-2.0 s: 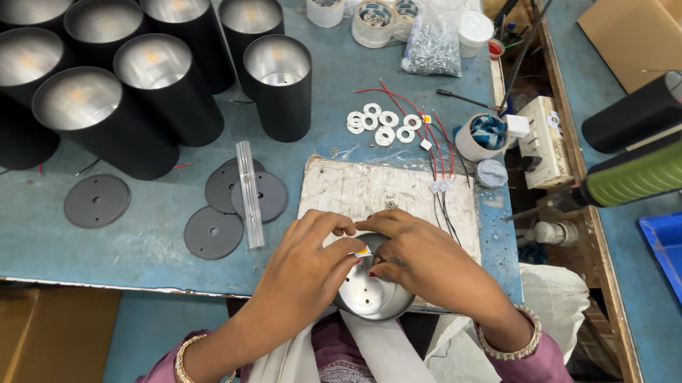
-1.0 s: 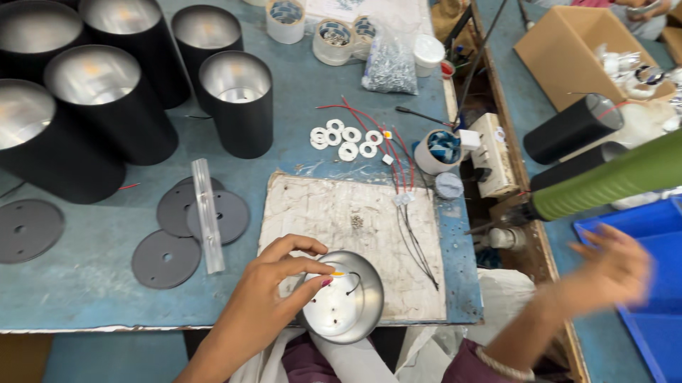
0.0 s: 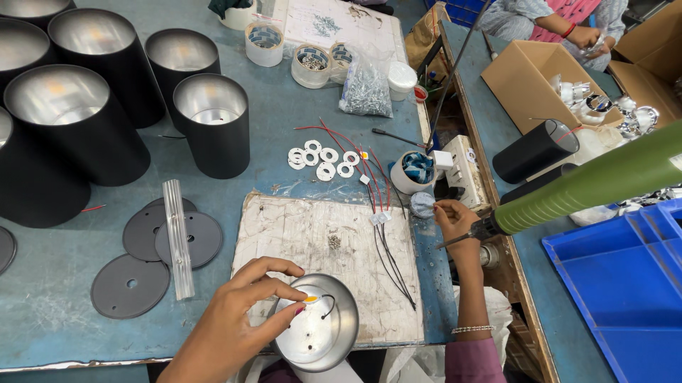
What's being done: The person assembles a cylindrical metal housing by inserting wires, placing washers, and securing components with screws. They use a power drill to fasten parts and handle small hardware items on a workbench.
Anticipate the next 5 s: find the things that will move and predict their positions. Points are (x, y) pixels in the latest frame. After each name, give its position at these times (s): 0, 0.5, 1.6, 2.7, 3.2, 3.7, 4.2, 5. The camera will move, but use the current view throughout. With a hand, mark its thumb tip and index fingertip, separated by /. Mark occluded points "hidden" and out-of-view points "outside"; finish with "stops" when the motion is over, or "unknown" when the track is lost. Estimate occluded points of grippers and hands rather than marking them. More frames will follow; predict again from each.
black cylindrical metal housing: (314, 321) (313, 322) (314, 314) (313, 315) (312, 318) (324, 311) stops
LED chip with red and black wires: (310, 300) (310, 297) (312, 291) (314, 292) (313, 293) (325, 282) (332, 280) (332, 273)
small paste applicator stick: hidden (434, 205) (437, 207) (433, 216) (492, 247) (374, 284) (348, 283) (346, 283)
left hand: (294, 314)/(302, 303) (294, 312)/(302, 300) (296, 305)/(305, 292) (300, 303)/(306, 293) (300, 307)/(301, 302) (314, 287)/(308, 296) (318, 282)/(313, 297) (312, 273)/(320, 286)
right hand: (436, 207)/(436, 204) (438, 206)/(438, 202) (446, 205)/(442, 204) (448, 215)/(444, 214) (514, 258)/(509, 252) (401, 300)/(404, 289) (363, 305)/(367, 295) (364, 300)/(363, 293)

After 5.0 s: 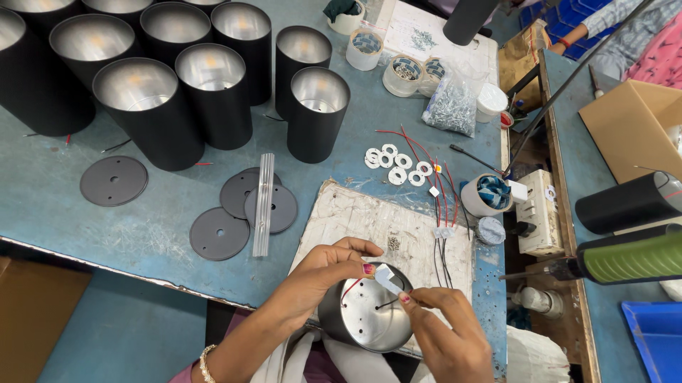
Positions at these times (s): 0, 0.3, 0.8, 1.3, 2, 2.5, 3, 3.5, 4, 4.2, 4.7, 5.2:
black cylindrical metal housing: (369, 307) (371, 306) (372, 306) (370, 306) (359, 306) (357, 303) (359, 302) (359, 302) (360, 302) (358, 302) (349, 301) (359, 306)
LED chip with red and black wires: (383, 273) (384, 272) (384, 272) (382, 272) (365, 277) (349, 273) (359, 279) (362, 283) (361, 280) (358, 275) (341, 289) (352, 300)
small paste applicator stick: (393, 287) (403, 282) (407, 281) (402, 285) (569, 345) (591, 298) (387, 298) (384, 293) (393, 294) (434, 271) (494, 237) (499, 240)
left hand: (364, 268)/(368, 284) (364, 266)/(369, 284) (365, 269)/(368, 285) (363, 268)/(365, 283) (351, 281)/(351, 289) (335, 278)/(337, 281) (344, 279)/(340, 292) (345, 282)/(342, 294) (345, 281)/(340, 292) (343, 281)/(341, 289) (325, 297)/(330, 292) (337, 307)/(337, 301)
right hand: (407, 309)/(408, 301) (424, 300)/(424, 289) (431, 294)/(433, 285) (423, 304)/(424, 295) (584, 349)/(603, 347) (599, 317)/(604, 316) (412, 320)/(412, 310) (406, 315)/(408, 305) (414, 317)/(419, 307) (481, 329)/(483, 321) (505, 245)/(506, 237) (646, 332)/(667, 314)

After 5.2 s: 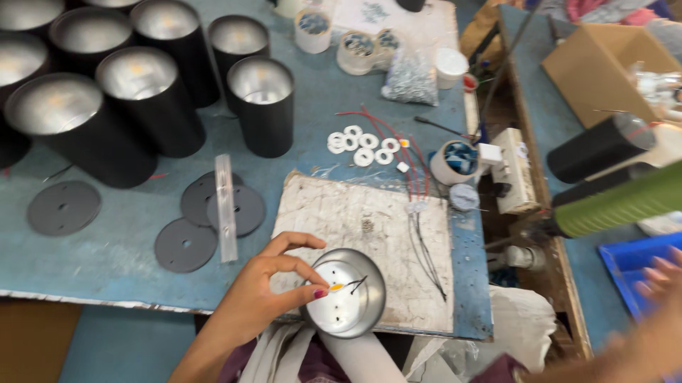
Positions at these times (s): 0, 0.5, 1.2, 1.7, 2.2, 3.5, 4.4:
black cylindrical metal housing: (344, 293) (354, 295) (359, 296) (361, 294) (364, 293) stops
LED chip with red and black wires: (336, 287) (344, 287) (360, 283) (366, 281) (363, 288) (359, 289) (360, 293)
left hand: (321, 297)/(322, 291) (329, 297)/(330, 290) (338, 292)/(341, 285) (328, 293)/(335, 278) (335, 289)/(342, 277) (343, 287)/(346, 275) (346, 292)/(346, 274)
right hand: (626, 270)/(643, 250) (380, 288)/(378, 270) (384, 296)/(381, 289) (380, 293)/(383, 286) (382, 296)/(379, 286) (375, 295)/(367, 287) (387, 334)/(381, 303)

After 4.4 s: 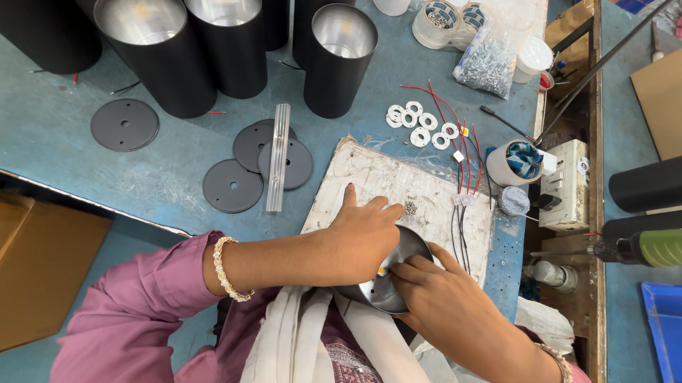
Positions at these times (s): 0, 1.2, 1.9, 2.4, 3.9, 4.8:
left hand: (366, 267)/(370, 250) (373, 268)/(377, 253) (374, 265)/(375, 249) (381, 269)/(383, 249) (375, 301)/(347, 284) (369, 300)/(392, 236)
right hand: (401, 316)/(400, 286) (387, 322)/(401, 291) (393, 322)/(404, 292) (378, 326)/(400, 294) (360, 317)/(372, 269) (428, 171)/(432, 149)

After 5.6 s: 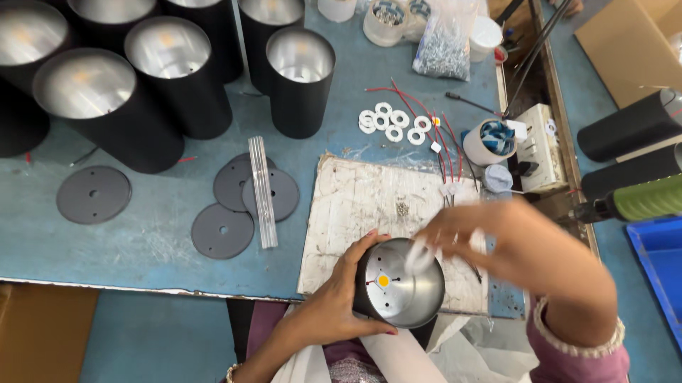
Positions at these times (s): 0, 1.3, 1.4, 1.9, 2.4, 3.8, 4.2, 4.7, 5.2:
black cylindrical metal housing: (400, 283) (393, 301) (392, 302) (388, 303) (391, 303) (399, 309) (397, 310) (392, 307) (393, 299)
left hand: (392, 338)/(370, 233) (373, 298)/(376, 276) (367, 299)/(370, 279) (364, 298)/(370, 283) (366, 297)/(371, 284) (380, 303)/(388, 280) (388, 303)/(389, 284) (379, 303)/(388, 283) (379, 296)/(382, 278)
right hand: (443, 253)/(425, 240) (376, 317)/(375, 263) (371, 318)/(372, 260) (369, 322)/(370, 258) (373, 323)/(376, 260) (381, 322)/(377, 271) (379, 326)/(374, 274) (403, 289)/(397, 255) (404, 224)/(406, 218)

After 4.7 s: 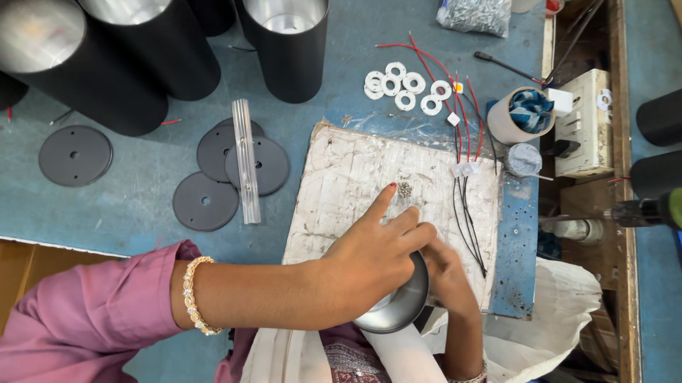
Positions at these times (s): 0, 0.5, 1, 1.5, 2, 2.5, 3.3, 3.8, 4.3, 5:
black cylindrical metal housing: (388, 289) (390, 281) (398, 280) (396, 284) (390, 289) (379, 281) (387, 272) hidden hidden (430, 274)
green electric screwdriver: (661, 210) (661, 210) (661, 210) (661, 210) (661, 210) (661, 210) outside hidden hidden (516, 324)
tiny screw: hidden hidden (414, 191) (436, 197) (533, 219) (509, 210) (506, 219) hidden hidden hidden
left hand: (374, 283)/(386, 264) (376, 276)/(380, 258) (387, 276)/(391, 258) (382, 282)/(393, 262) (370, 281)/(376, 267) (359, 274)/(365, 264) (372, 267)/(378, 260) unknown
right hand: (407, 268)/(404, 233) (415, 200)/(418, 195) (410, 193)/(419, 194) (442, 204)/(443, 197) (535, 222)/(534, 220) (513, 211)/(514, 217) (579, 250)/(614, 179) (224, 262)/(185, 200) (225, 268)/(207, 234) outside/(681, 335)

